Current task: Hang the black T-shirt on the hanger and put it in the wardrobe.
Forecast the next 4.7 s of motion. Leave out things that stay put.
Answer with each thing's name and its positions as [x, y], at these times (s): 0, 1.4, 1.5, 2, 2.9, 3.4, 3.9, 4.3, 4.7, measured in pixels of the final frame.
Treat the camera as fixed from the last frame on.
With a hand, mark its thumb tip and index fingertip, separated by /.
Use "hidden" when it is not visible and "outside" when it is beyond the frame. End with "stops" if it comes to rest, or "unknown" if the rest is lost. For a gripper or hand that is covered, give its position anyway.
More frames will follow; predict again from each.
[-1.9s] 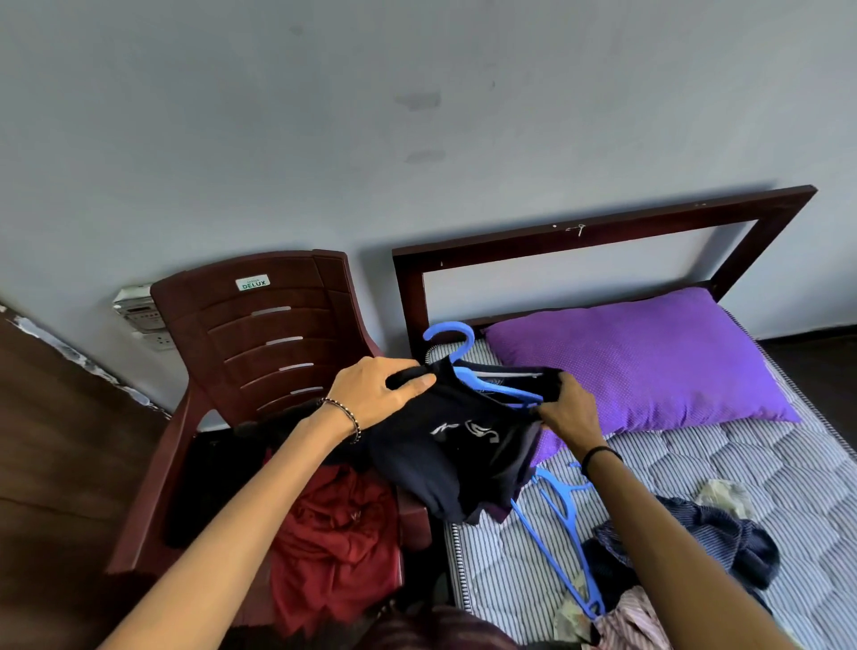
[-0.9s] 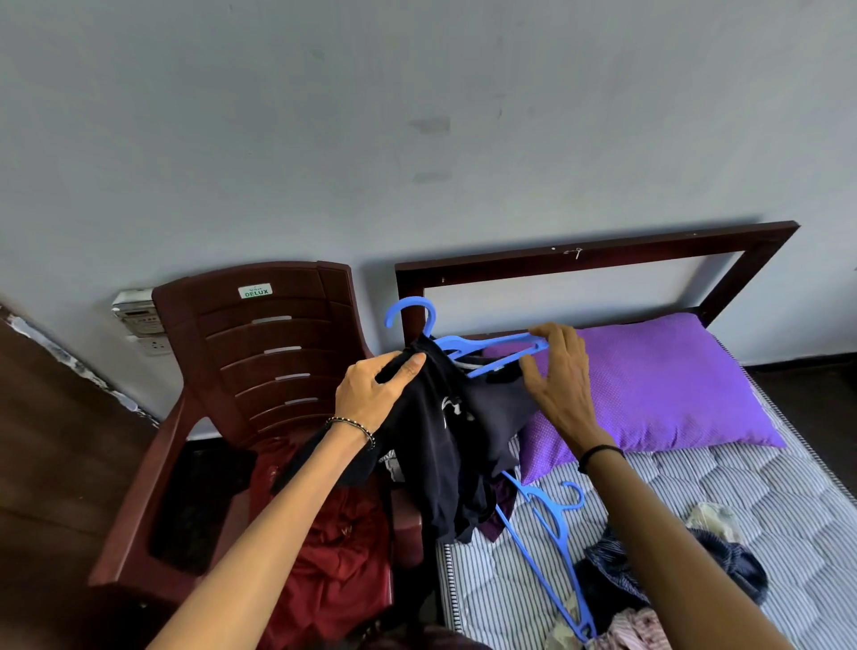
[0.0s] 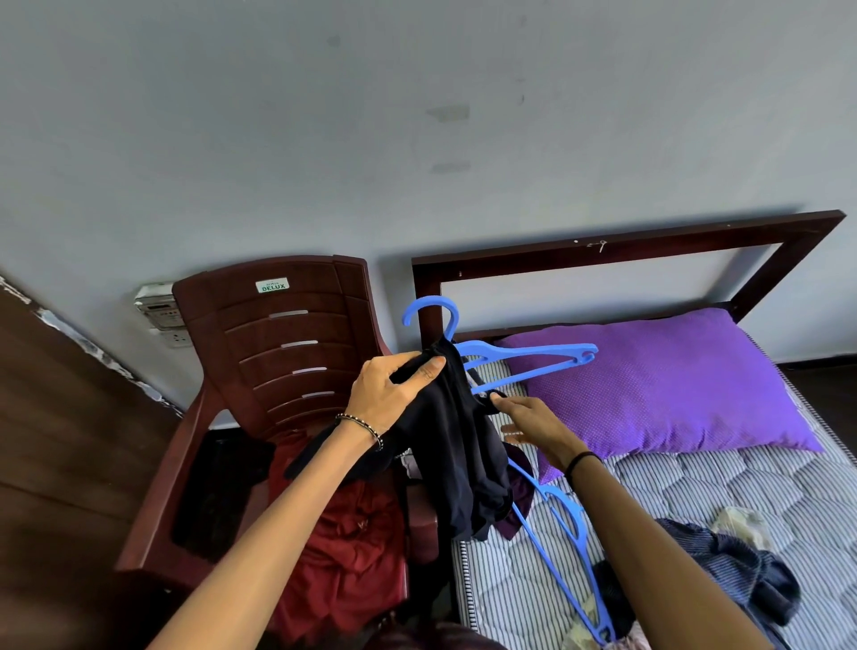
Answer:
black NASA T-shirt: [453, 446] [447, 448] [449, 451] [461, 437] [471, 425] [480, 408] [500, 344] [519, 275] [492, 265]
blue plastic hanger: [470, 351] [458, 351] [458, 350] [462, 324] [475, 290] [484, 255] [510, 99] outside outside
left hand: [441, 357]/[439, 367] [422, 341]/[421, 344] [413, 340]/[414, 338] [362, 336]/[366, 346] [408, 313]/[405, 308] [422, 273]/[420, 270] [422, 131]/[430, 130] [400, 23]/[410, 29] outside
right hand: [492, 395]/[486, 409] [500, 365]/[502, 354] [500, 362]/[498, 355] [521, 342]/[521, 345] [541, 313]/[538, 313] [548, 271]/[542, 267] [585, 129]/[583, 130] outside outside

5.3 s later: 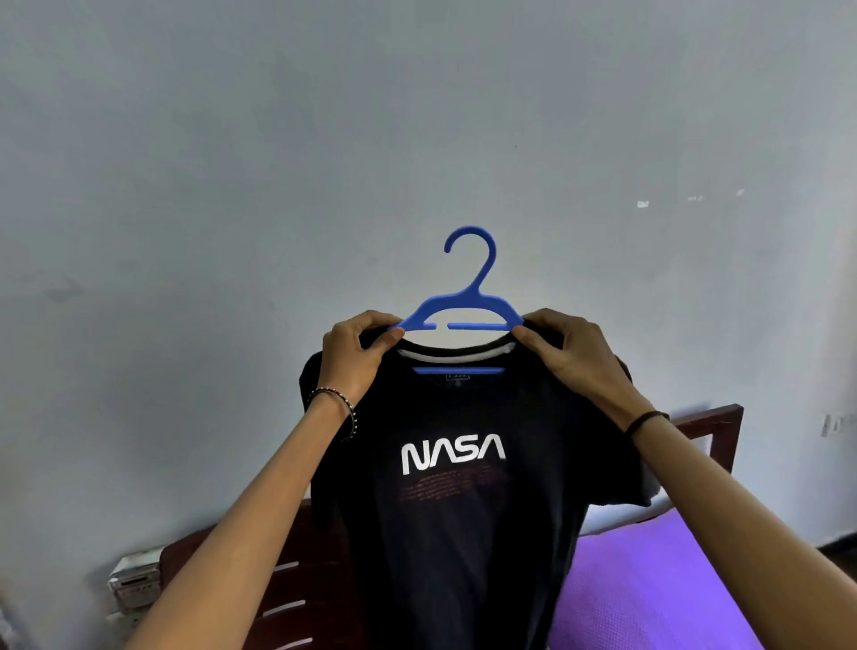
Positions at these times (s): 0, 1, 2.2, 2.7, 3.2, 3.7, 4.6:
black NASA T-shirt: [462, 507] [466, 512] [479, 481] [487, 472] [463, 484] [342, 531] outside
blue plastic hanger: [466, 304] [466, 312] [445, 323] [471, 265] [434, 272] [302, 285] outside
left hand: [401, 330]/[397, 322] [401, 330]/[401, 339] [383, 332]/[391, 331] [358, 333]/[362, 331] [339, 382]/[347, 378] [233, 457]/[243, 451] outside
right hand: [519, 326]/[515, 326] [527, 330]/[521, 340] [525, 320]/[524, 330] [545, 282]/[546, 293] [512, 287]/[511, 301] [394, 302]/[391, 312] [32, 479]/[33, 497]

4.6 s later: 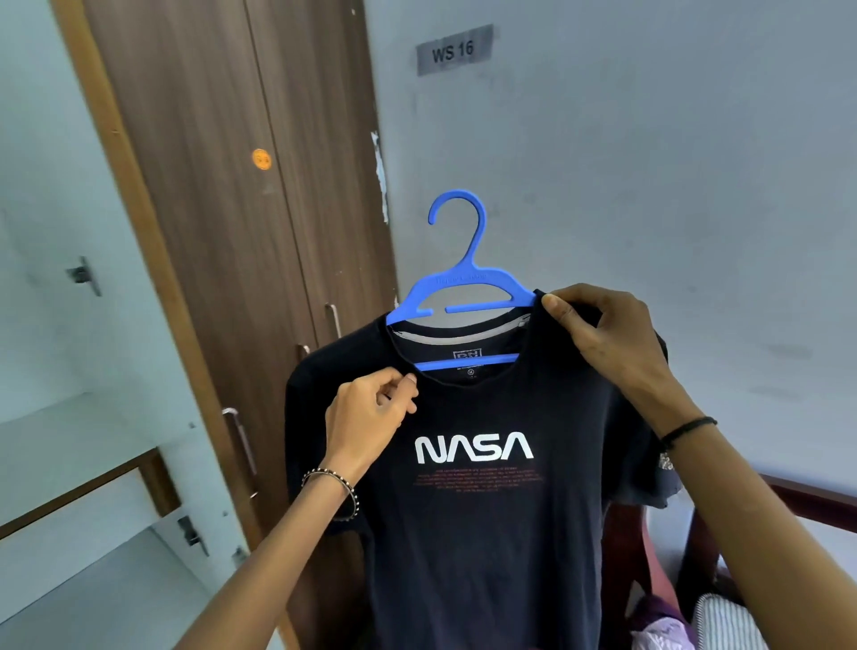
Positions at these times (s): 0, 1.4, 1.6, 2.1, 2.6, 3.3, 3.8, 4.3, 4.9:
black NASA T-shirt: [482, 503] outside outside outside outside outside outside outside outside
blue plastic hanger: [465, 279] outside outside outside outside outside outside outside outside
left hand: [407, 373]/[412, 396] outside outside outside outside outside outside outside outside
right hand: [547, 298]/[541, 309] outside/[27, 247] outside outside outside outside outside outside outside

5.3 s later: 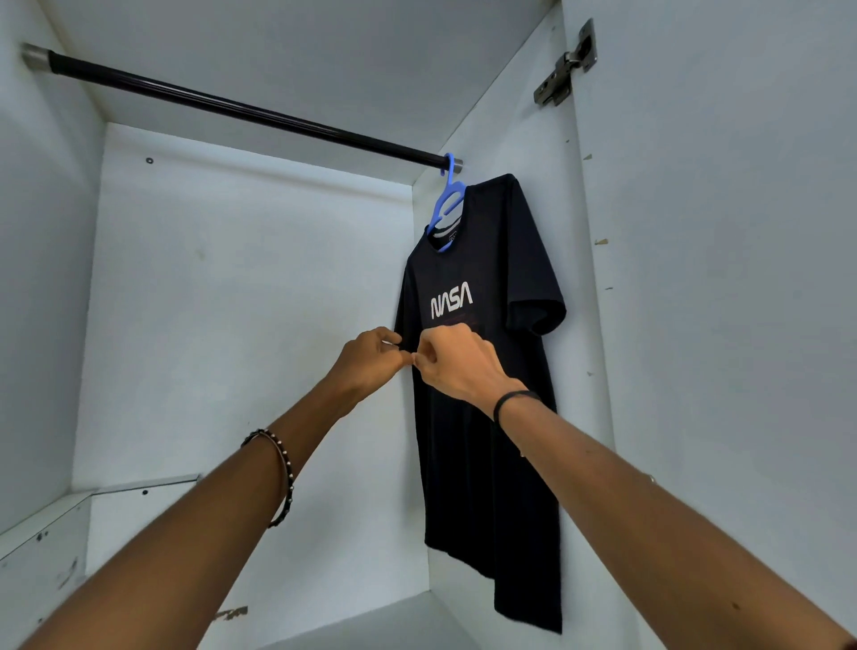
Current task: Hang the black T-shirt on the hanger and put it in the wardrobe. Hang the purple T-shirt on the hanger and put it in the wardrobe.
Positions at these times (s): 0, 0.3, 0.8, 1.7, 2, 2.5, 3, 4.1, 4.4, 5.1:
left hand: [410, 354]/[400, 339] [425, 398]/[420, 376] outside/[555, 623] unknown
right hand: [417, 353]/[428, 360] [428, 421]/[435, 413] outside unknown

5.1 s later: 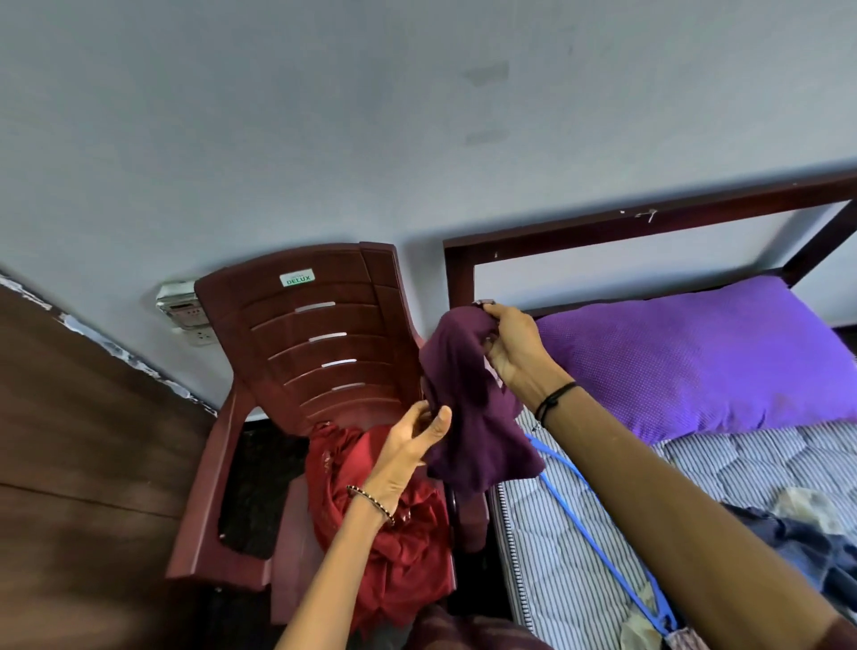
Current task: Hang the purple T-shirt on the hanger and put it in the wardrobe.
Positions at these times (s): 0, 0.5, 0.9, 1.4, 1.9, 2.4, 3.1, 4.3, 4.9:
purple T-shirt: [471, 402] [439, 410] [450, 388] [471, 431] [471, 406] [460, 417] [484, 396] [488, 453] [508, 471]
left hand: [456, 414]/[450, 413] [398, 375]/[405, 381] [406, 336]/[429, 333] [465, 375]/[457, 364] [412, 357]/[421, 376] [421, 351]/[413, 397] [460, 406]/[447, 411] [468, 410]/[476, 404] [503, 402]/[510, 414]
right hand: [485, 313]/[476, 306] [451, 369]/[448, 370] [431, 345]/[441, 362] [448, 365]/[442, 404] [500, 336]/[479, 348] [468, 341]/[477, 323] [472, 300]/[471, 330] [531, 426]/[535, 424] [600, 504]/[614, 509]

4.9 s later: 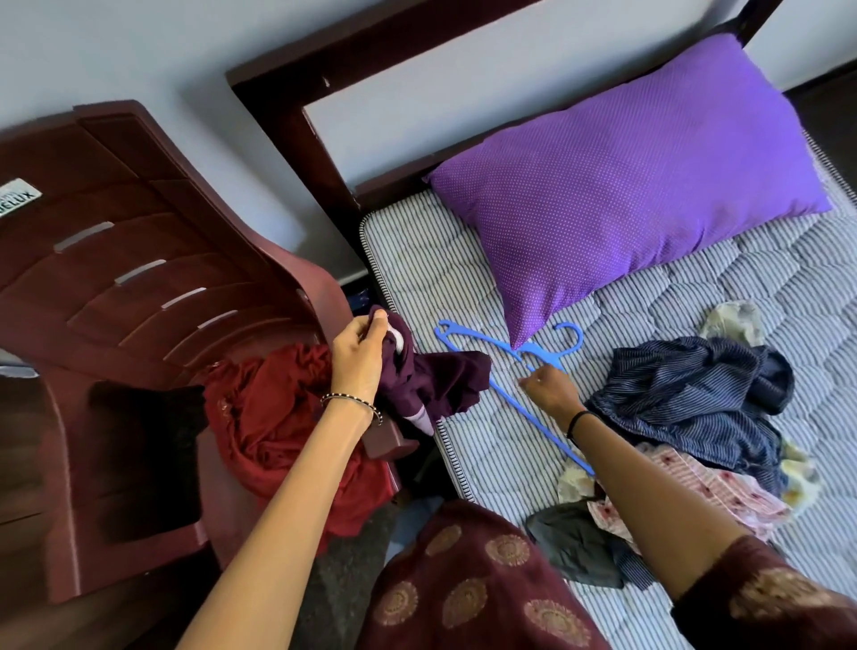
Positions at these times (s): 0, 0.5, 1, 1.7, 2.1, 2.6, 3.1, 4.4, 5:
purple T-shirt: [422, 375] [427, 377] [410, 391] [355, 396] [350, 406] [350, 429] [388, 419] [290, 433] [313, 416]
blue plastic hanger: [530, 362] [538, 369] [508, 366] [440, 285] [411, 321] [380, 344] [385, 325] [250, 305] [262, 323]
left hand: [381, 315]/[390, 332] [395, 322]/[403, 346] [385, 341]/[390, 351] [226, 323]/[237, 330] [181, 342]/[196, 344] [333, 286]/[334, 284] [328, 339]/[309, 308] [223, 334]/[217, 314] [210, 385]/[203, 363]
right hand: [526, 385]/[539, 389] [532, 398]/[561, 391] [517, 372]/[520, 384] [467, 291]/[505, 324] [444, 319]/[486, 340] [391, 344]/[426, 338] [363, 330]/[373, 308] [299, 345]/[319, 387] [415, 304]/[432, 259]

